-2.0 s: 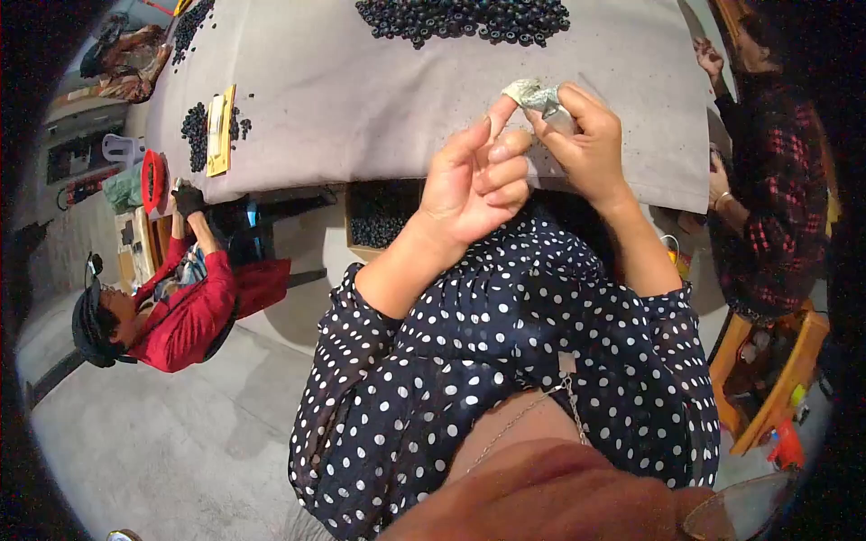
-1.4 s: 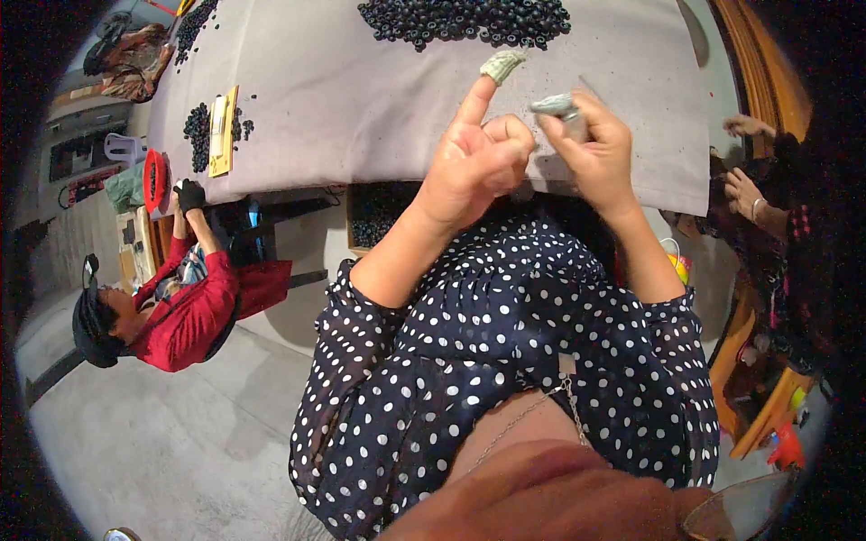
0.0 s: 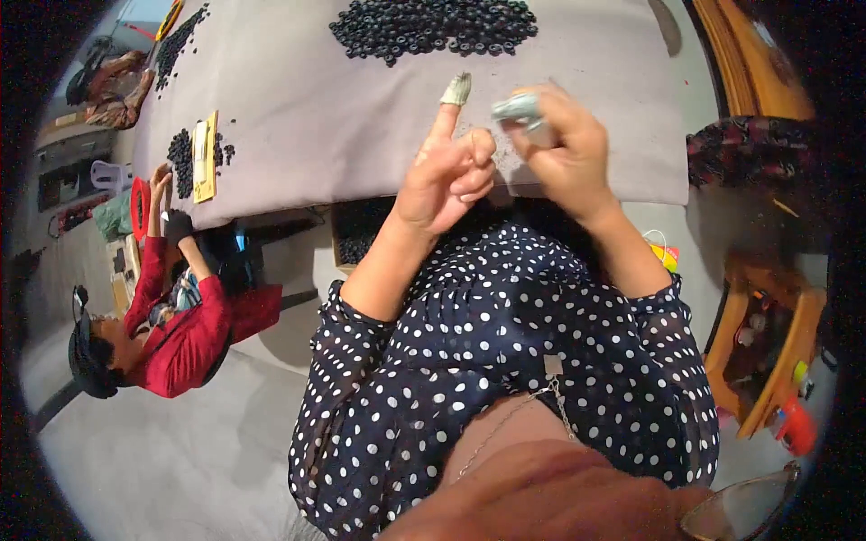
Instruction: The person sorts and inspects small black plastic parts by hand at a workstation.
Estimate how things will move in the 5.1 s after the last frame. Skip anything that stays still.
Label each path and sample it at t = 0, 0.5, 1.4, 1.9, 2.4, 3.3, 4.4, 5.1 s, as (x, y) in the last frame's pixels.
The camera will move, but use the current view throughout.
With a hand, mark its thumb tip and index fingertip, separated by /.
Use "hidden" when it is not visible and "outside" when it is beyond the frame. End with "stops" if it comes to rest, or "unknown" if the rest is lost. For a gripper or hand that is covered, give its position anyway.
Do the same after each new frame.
small white-handled trimming knife: (539, 131) (525, 99) (506, 107) (544, 113) (542, 125) (539, 130) (498, 147) (496, 151)
small round black plastic part: hidden hidden hidden hidden hidden hidden (447, 146) (466, 149)
left hand: (469, 153)/(469, 89) (465, 160)/(479, 101) (509, 166)/(476, 101) (374, 73)/(367, 65) (279, 38)/(286, 37) (398, 64)/(385, 60) (435, 135)/(450, 131) (452, 146)/(460, 135)
right hand: (515, 135)/(509, 116) (487, 113)/(493, 101) (476, 112)/(482, 96) (512, 120)/(513, 99) (514, 129)/(515, 119) (512, 132)/(510, 120) (494, 153)/(480, 142) (488, 158)/(481, 149)

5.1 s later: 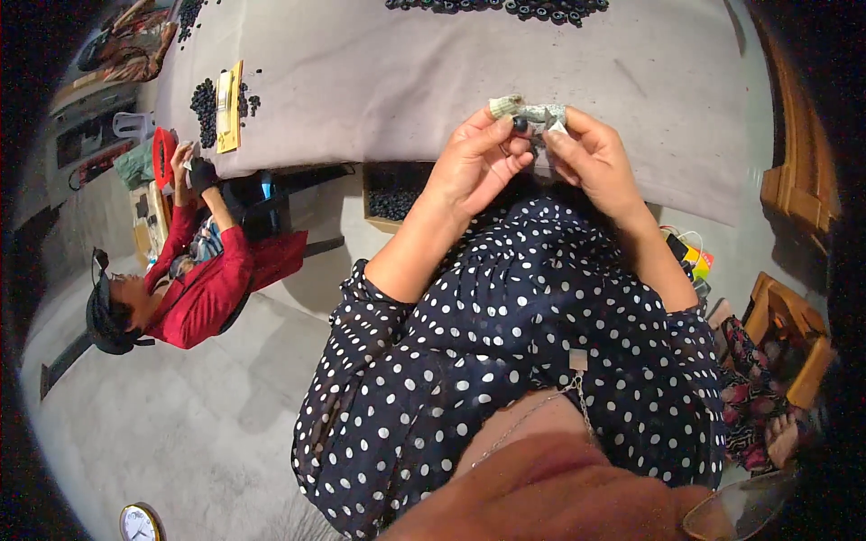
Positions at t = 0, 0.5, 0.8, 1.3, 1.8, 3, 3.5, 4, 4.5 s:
small white-handled trimming knife: (553, 133) (543, 163) (540, 165) (538, 165) (536, 159) (540, 160) (524, 151) (443, 134) (473, 108)
small round black plastic part: (520, 124) (515, 140) (516, 145) (518, 150) (521, 148) (521, 148) (489, 141) (386, 140) hidden
left hand: (505, 120)/(515, 108) (497, 132)/(515, 114) (503, 135)/(517, 118) (502, 143)/(517, 120) (507, 141)/(521, 118) (506, 144)/(522, 116) (472, 139)/(474, 110) (380, 143)/(369, 109) (472, 162)/(459, 126)
right hand: (544, 140)/(537, 127) (541, 172)/(522, 137) (537, 175)/(517, 144) (539, 173)/(518, 153) (538, 161)/(521, 153) (537, 169)/(521, 146) (519, 154)/(500, 133) (444, 145)/(416, 93) (460, 135)/(443, 79)

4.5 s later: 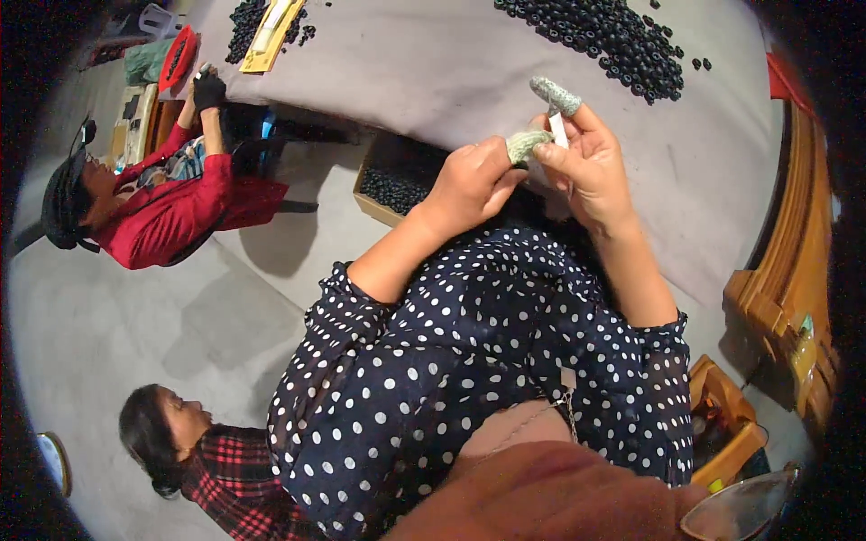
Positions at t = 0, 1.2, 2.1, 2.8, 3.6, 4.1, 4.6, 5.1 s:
small white-handled trimming knife: (558, 131) (578, 142) (525, 151) (537, 158) (553, 154) (580, 174) (565, 184) (552, 202)
small round black plastic part: hidden (481, 171) (499, 167) (517, 176) (512, 161) (514, 158) (516, 154) (534, 179)
left hand: (516, 175)/(526, 139) (463, 157)/(541, 123) (487, 160)/(495, 121) (502, 166)/(518, 135) (498, 152)/(505, 125) (459, 96)/(467, 79) (506, 153)/(513, 123) (525, 177)/(538, 150)
right hand: (540, 148)/(538, 94) (562, 152)/(556, 110) (503, 166)/(499, 124) (521, 182)/(512, 136) (535, 166)/(531, 144) (562, 178)/(562, 156) (552, 195)/(550, 161) (551, 215)/(539, 176)

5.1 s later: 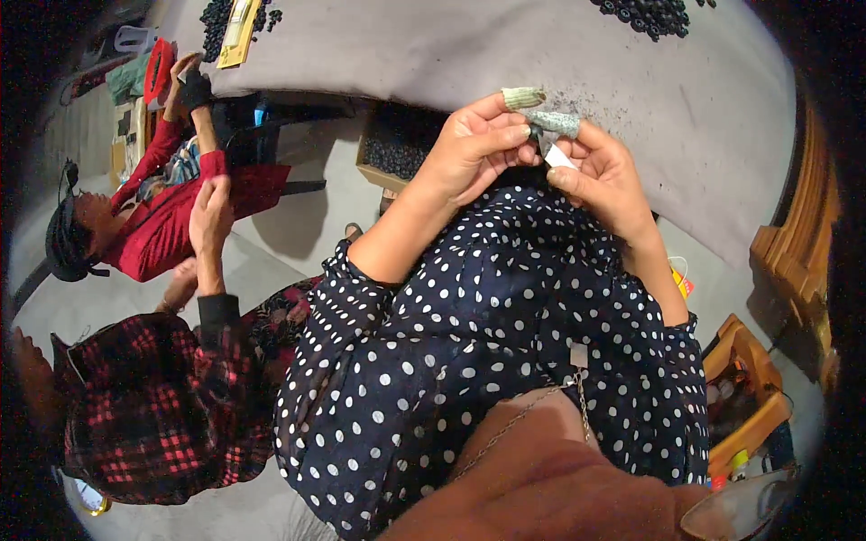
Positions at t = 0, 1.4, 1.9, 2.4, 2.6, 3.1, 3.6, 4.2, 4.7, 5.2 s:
small white-handled trimming knife: (556, 157) (566, 145) (650, 117) (654, 123) (651, 124) (654, 122) hidden hidden (369, 449) (646, 136)
small round black plastic part: (534, 133) (536, 130) (523, 129) (497, 106) (481, 104) hidden hidden hidden hidden hidden
left hand: (523, 131)/(537, 101) (523, 125)/(537, 103) (509, 122)/(529, 107) (487, 113)/(485, 84) (466, 110)/(464, 84) (395, 142)/(398, 142) (406, 128)/(404, 115) outside outside (600, 63)/(590, 39)
right hand: (556, 172)/(540, 129) (564, 157)/(548, 131) (637, 122)/(640, 97) (643, 126)/(647, 109) (643, 127)/(647, 110) (647, 126)/(650, 108) (516, 246)/(497, 181) (335, 432)/(281, 416) (420, 454)/(342, 460) (632, 138)/(654, 96)

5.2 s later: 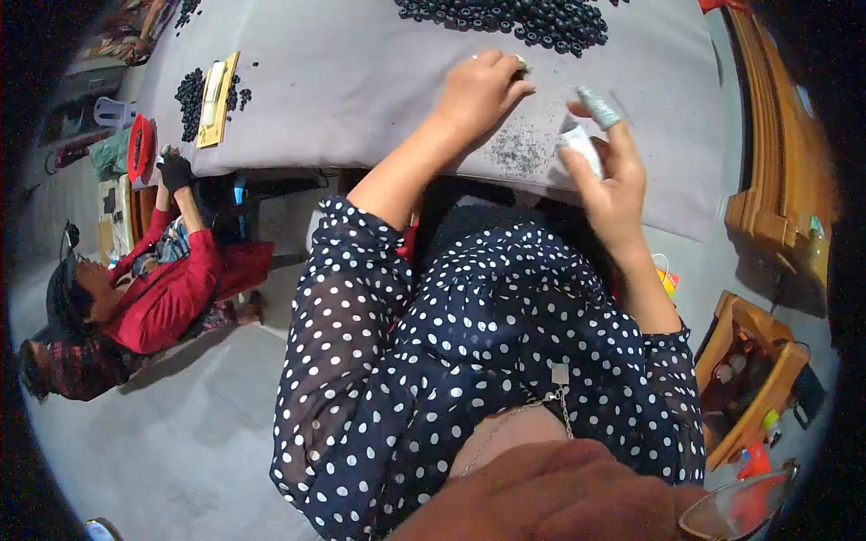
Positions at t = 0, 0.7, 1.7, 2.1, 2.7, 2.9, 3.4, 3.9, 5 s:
small white-handled trimming knife: (579, 146) (587, 149) (537, 176) (534, 181) (529, 195) (527, 192) (525, 184) (521, 189) (555, 159)
small round black plastic part: hidden (490, 93) (507, 144) (509, 158) (498, 165) (497, 165) (500, 162) (497, 170) hidden
left hand: (531, 90)/(518, 70) (487, 101)/(476, 91) (488, 137)/(504, 139) (494, 155)/(507, 150) (483, 159)/(497, 160) (481, 159)/(495, 159) (482, 156)/(497, 158) (479, 162)/(492, 164) (471, 67)/(471, 71)
right hand: (567, 152)/(578, 107) (577, 150)/(581, 144) (527, 187)/(520, 155) (525, 190)/(515, 159) (519, 203)/(512, 181) (520, 205)/(506, 170) (521, 200)/(504, 162) (520, 199)/(509, 186) (546, 172)/(536, 146)

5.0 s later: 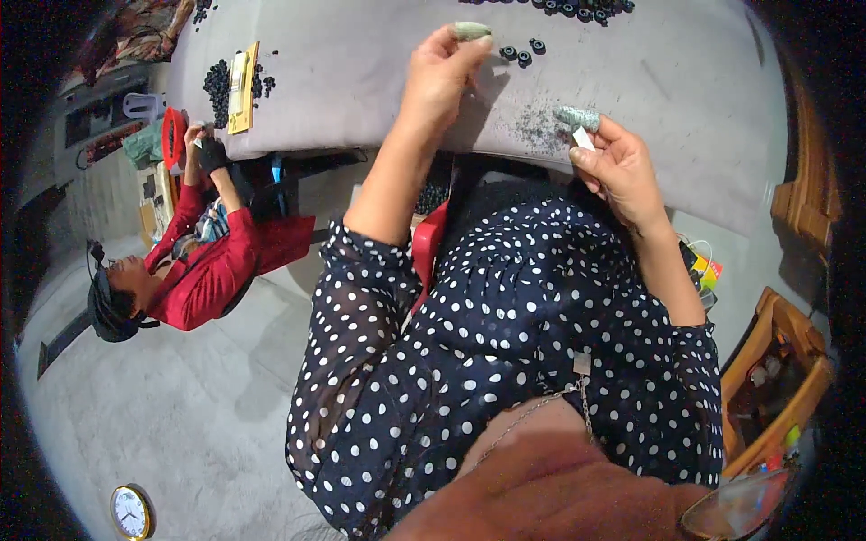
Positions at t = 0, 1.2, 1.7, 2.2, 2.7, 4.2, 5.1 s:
small white-handled trimming knife: (582, 138) (591, 133) (594, 134) (591, 130) (590, 130) (610, 122) (585, 141)
small round black plastic part: (509, 53) (516, 131) (507, 126) (497, 57) hidden hidden hidden
left hand: (487, 42)/(489, 46) (498, 122)/(528, 117) (502, 122)/(521, 120) (502, 41)/(509, 43) (564, 53)/(546, 42) (398, 176)/(414, 182) outside
right hand: (572, 153)/(562, 124) (581, 143)/(574, 118) (584, 143)/(578, 124) (582, 141)/(573, 113) (581, 138)/(573, 117) (603, 130)/(594, 107) (579, 153)/(570, 128)

